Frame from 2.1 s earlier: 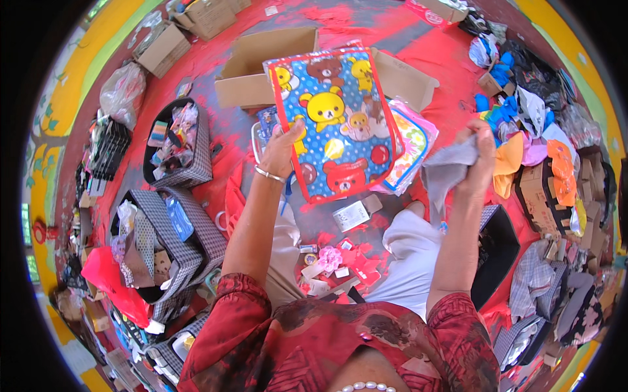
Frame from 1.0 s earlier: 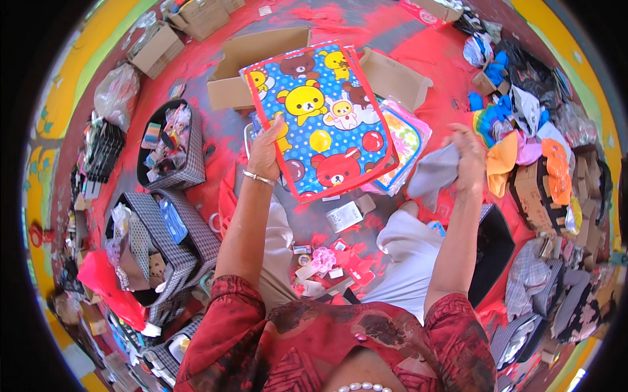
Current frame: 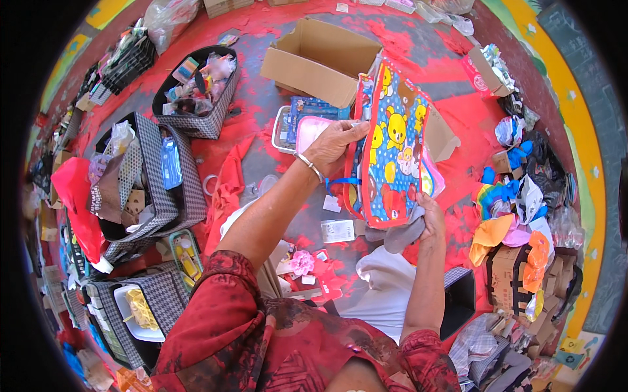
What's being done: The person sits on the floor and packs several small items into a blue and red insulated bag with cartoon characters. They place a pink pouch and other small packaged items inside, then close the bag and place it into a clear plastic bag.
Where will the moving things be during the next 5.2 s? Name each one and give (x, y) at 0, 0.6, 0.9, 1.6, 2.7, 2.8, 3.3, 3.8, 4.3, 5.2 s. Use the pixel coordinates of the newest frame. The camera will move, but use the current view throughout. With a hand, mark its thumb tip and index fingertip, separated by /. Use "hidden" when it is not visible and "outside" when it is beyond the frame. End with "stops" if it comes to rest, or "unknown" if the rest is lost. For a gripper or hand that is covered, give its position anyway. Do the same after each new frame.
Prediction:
blue dotted bag with yellow and red bears: (394, 143) (403, 148) (395, 180) (403, 184) (407, 184) (407, 188) (410, 189) (414, 189) (377, 146) (391, 198)
blue dotted bag with yellow bears and white bunny: (360, 137) (367, 135) (390, 163) (394, 172) (383, 179) (382, 180) (390, 169) (397, 169) (392, 168) (382, 166)
grey cloth: (404, 233) (413, 226) (437, 212) (397, 231) (402, 232) (402, 233) (405, 233) (412, 218) (400, 216) (404, 237)
left hand: (367, 122)/(377, 128) (372, 127)/(373, 136) (390, 171)/(376, 174) (399, 195)/(391, 180) (387, 189)/(379, 188) (388, 189)/(380, 188) (388, 195)/(385, 191) (390, 191)/(384, 187) (375, 176)/(381, 165) (389, 182)/(377, 180)
right hand: (417, 192)/(411, 186) (436, 196)/(442, 192) (398, 189)/(399, 196) (410, 191)/(405, 195) (414, 192)/(413, 197) (417, 190)/(415, 195) (421, 192)/(433, 182) (430, 189)/(430, 187) (409, 188)/(413, 183) (417, 198)/(415, 200)

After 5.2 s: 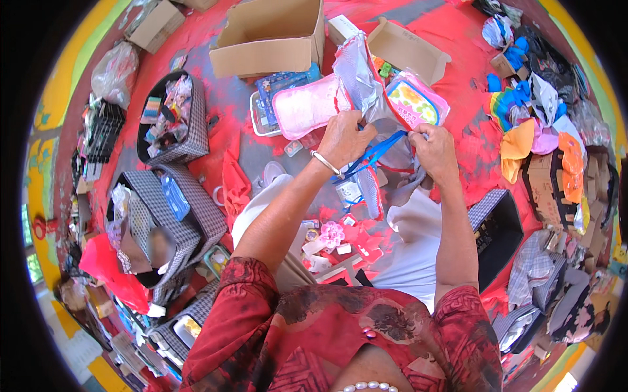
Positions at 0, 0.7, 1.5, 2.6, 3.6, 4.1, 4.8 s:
blue dotted bag with yellow and red bears: (388, 142) (491, 129) (473, 103) (422, 127) (442, 111) stops
blue dotted bag with yellow bears and white bunny: (358, 113) (369, 95) (360, 140) (313, 109) (316, 110) (338, 86) (377, 111)
grey cloth: (412, 181) (415, 181) (437, 169) hidden (405, 169) (406, 169) (343, 131)
left hand: (371, 127)/(360, 130) (380, 126)/(370, 130) (355, 117)/(359, 111) (299, 87)/(302, 78) (300, 94)/(304, 86) (311, 97)/(306, 57) (320, 94)/(344, 93)
right hand: (411, 133)/(411, 135) (417, 134)/(416, 139) (461, 126)/(461, 127) (397, 156)/(396, 153) (416, 152)/(423, 157) (421, 157)/(424, 160) (348, 141)/(351, 112)

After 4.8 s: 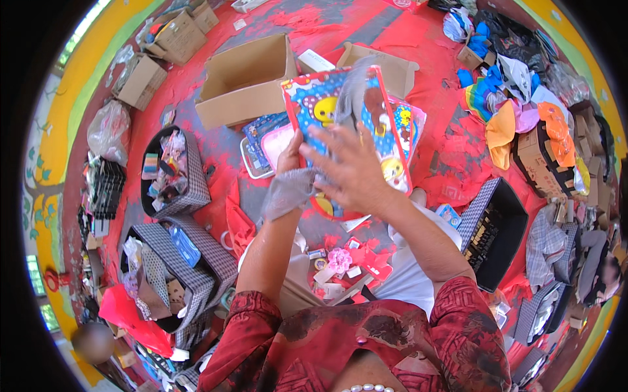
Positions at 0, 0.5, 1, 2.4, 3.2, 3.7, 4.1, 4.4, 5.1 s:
blue dotted bag with yellow bears and white bunny: (348, 137) (379, 172) (322, 109) (346, 148) (330, 142) (304, 163) (309, 152) (334, 108) (319, 120)
grey cloth: (319, 162) (383, 95) (336, 184) (396, 123) (418, 125) (363, 158) (370, 166) (375, 171) (389, 152)
left hand: (295, 133)/(316, 127) (353, 171)/(358, 161) (279, 128)/(290, 116) (326, 172)/(333, 163) (286, 141)/(302, 132) (282, 149)/(291, 144) (276, 140)/(282, 139) (268, 130)/(277, 132) (302, 138)/(307, 132)
right hand: (325, 169)/(321, 144) (394, 92)/(398, 87) (367, 170)/(362, 163) (428, 97)/(414, 95) (429, 107)/(425, 107) (347, 158)/(349, 149) (345, 184)/(332, 155) (379, 132)/(379, 125) (366, 141)/(364, 132)

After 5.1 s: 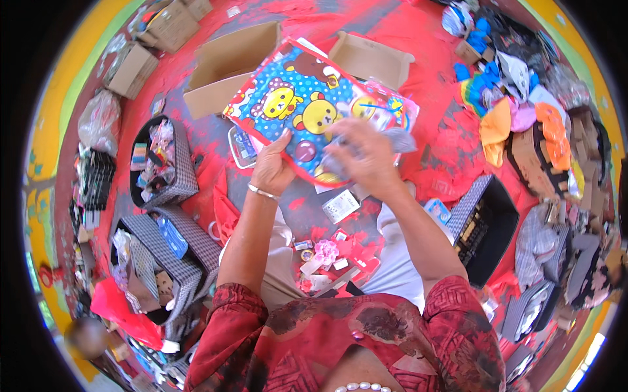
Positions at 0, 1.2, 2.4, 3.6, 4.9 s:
blue dotted bag with yellow bears and white bunny: (306, 111) (439, 101) (357, 133) (353, 132) (375, 134)
grey cloth: (378, 147) (439, 148) (374, 176) (377, 181) (334, 177)
left hand: (288, 130)/(294, 123) (262, 126)/(269, 118) (304, 172)/(303, 169) (322, 127)/(308, 121) (341, 156)/(343, 153)
right hand: (354, 135)/(352, 125) (453, 105)/(451, 107) (384, 153)/(388, 162) (384, 156)/(390, 166) (370, 156)/(364, 152)

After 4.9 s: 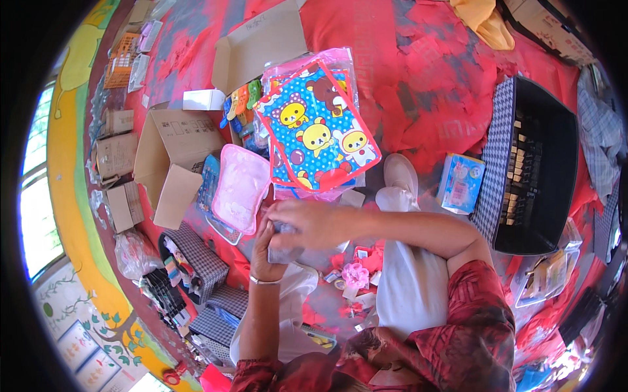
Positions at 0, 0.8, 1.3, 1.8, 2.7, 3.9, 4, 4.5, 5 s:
blue dotted bag with yellow bears and white bunny: (317, 130) (317, 130) (317, 130) (317, 130) (317, 130) (317, 130) (317, 130) (304, 135) (300, 132)
grey cloth: (285, 242) (293, 276) (303, 257) (290, 232) (306, 228) (338, 238) stops
stack of flat pink and blue bags: (324, 83) (324, 83) (324, 83) (324, 83) (324, 83) (324, 83) (324, 83) (310, 90) (304, 89)
left hand: (267, 225)/(277, 206) (282, 266)/(275, 241) (277, 236)/(290, 227) (270, 220)/(287, 199) (286, 232)/(297, 220) (297, 217)/(290, 215) (279, 203)/(289, 200) (309, 180)/(311, 177) (292, 171)/(284, 163)
right hand: (279, 226)/(282, 209) (344, 150)/(364, 161) (296, 272)/(274, 221) (278, 239)/(265, 222) (294, 233)/(284, 219) (358, 140)/(368, 130) (352, 128)/(366, 108) (324, 82)/(340, 56) (319, 133)/(338, 114)

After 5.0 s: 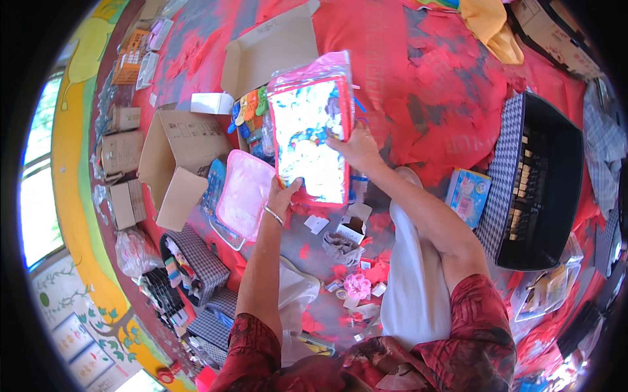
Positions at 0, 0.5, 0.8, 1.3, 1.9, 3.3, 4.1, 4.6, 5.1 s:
blue dotted bag with yellow bears and white bunny: (310, 142) (313, 139) (304, 137) (319, 134) (288, 184) (429, 173) (422, 183) (338, 241) (193, 320)
stack of flat pink and blue bags: (314, 98) (321, 96) (318, 99) (325, 121) (281, 135) (386, 103) (397, 144) (343, 158) (119, 222)
left hand: (299, 180)/(291, 171) (302, 175)/(295, 166) (291, 168)/(291, 163) (303, 166)/(300, 161) (297, 207)/(298, 189) (343, 153)/(342, 136) (362, 157)/(353, 143) (263, 198)/(260, 162) (181, 311)/(162, 273)
right hand: (328, 143)/(347, 125) (329, 139)/(358, 115) (320, 135)/(330, 120) (336, 124)/(340, 110) (318, 172)/(323, 130) (432, 130)/(424, 104) (432, 159)/(429, 139) (403, 186)/(395, 156) (214, 309)/(185, 260)

